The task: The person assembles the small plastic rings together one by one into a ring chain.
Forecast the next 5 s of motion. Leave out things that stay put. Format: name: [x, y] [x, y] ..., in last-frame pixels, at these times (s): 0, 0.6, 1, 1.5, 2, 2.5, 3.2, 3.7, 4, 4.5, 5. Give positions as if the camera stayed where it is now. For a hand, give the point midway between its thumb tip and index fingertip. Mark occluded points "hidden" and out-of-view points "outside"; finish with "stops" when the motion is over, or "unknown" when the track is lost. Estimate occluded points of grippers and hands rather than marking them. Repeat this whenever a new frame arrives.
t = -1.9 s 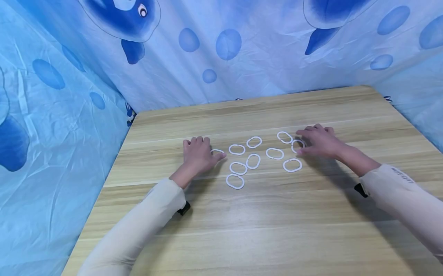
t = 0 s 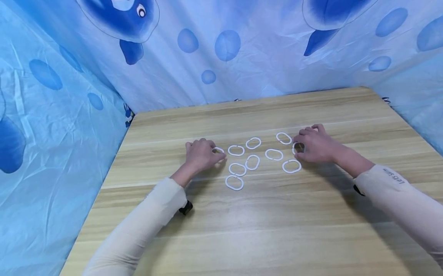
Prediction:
white plastic ring: [218, 153] [226, 143] [230, 139] [234, 138] [238, 138] stops
white plastic ring: [298, 149] [287, 135] [280, 135] [267, 137] [255, 141] [251, 142] [251, 141] [250, 143] [249, 143] [251, 142] [252, 140]
left hand: [216, 156] [226, 141] [229, 136] [234, 133] stops
right hand: [293, 149] [284, 134] [275, 134] [259, 136] [248, 141] [243, 141] [243, 141] [242, 143] [241, 142] [243, 141] [246, 140]

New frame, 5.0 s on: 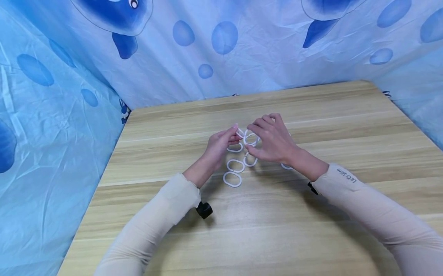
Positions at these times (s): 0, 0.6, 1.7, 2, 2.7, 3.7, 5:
white plastic ring: [239, 134] [240, 134] [245, 139] [247, 147] [243, 144] stops
white plastic ring: [251, 137] [251, 137] [252, 134] [251, 133] [250, 132] [242, 131] [243, 131]
left hand: [235, 129] [235, 130] [240, 133] [239, 133] [242, 136] [233, 132] [235, 133]
right hand: [245, 137] [246, 135] [247, 133] [247, 132] [244, 133] [274, 125] [280, 135]

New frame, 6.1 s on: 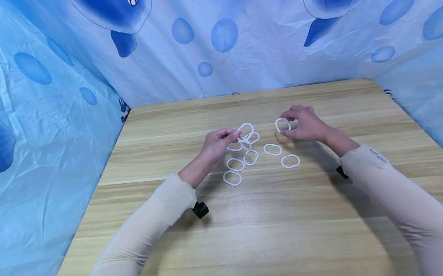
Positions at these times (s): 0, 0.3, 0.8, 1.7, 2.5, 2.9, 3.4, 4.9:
white plastic ring: [246, 145] [245, 145] [246, 145] [247, 147] [247, 150] [244, 147] [254, 151] [247, 155]
white plastic ring: [246, 131] [246, 131] [246, 132] [249, 138] [249, 140] [247, 135] [252, 141] [247, 145]
white plastic ring: [283, 126] [280, 123] [274, 117] [253, 128] [253, 130] [255, 132] [256, 132] [249, 137]
right hand: [278, 125] [275, 123] [269, 116] [247, 128] [248, 131] [251, 134] [252, 134] [244, 139]

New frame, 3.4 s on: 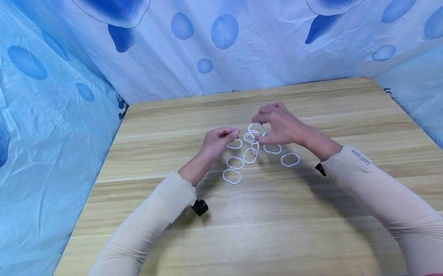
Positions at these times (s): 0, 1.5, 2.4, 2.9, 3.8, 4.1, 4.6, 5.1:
white plastic ring: [254, 150] [247, 153] stops
white plastic ring: [253, 139] [247, 143] [242, 145] stops
white plastic ring: [257, 130] [250, 135] [247, 134] stops
white plastic ring: [290, 159] [290, 159] [290, 159] [290, 159] [290, 160] [287, 158] [287, 142] [284, 129]
right hand: [252, 132] [245, 137] [265, 132] [280, 142] [286, 162] [283, 160] [287, 141] [284, 125]

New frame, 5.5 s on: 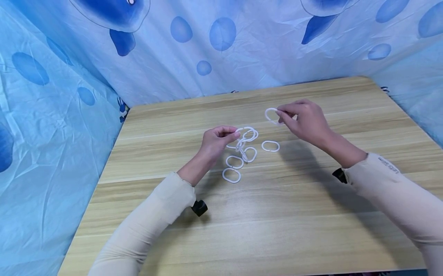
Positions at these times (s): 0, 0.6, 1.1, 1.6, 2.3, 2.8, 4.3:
white plastic ring: [245, 134] [247, 134] [247, 135] [246, 139] [245, 143] [245, 143] [253, 143]
white plastic ring: [274, 116] [255, 120] [248, 123] [247, 132] [246, 129] [247, 137] [249, 134]
left hand: [235, 132] [238, 133] [238, 133] [236, 133] [234, 130] [229, 128] [243, 147]
right hand: [275, 112] [255, 115] [248, 120] [246, 131] [244, 127] [246, 135] [248, 136]

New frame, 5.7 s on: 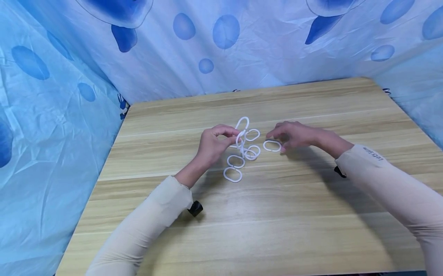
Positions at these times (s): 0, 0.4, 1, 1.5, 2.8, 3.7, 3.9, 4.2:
white plastic ring: [272, 146] [272, 146] [274, 145] [278, 145] [266, 120] [255, 127] [256, 127] [257, 131]
right hand: [272, 146] [268, 148] [271, 147] [272, 146] [261, 121] [249, 125] [249, 127] [250, 130]

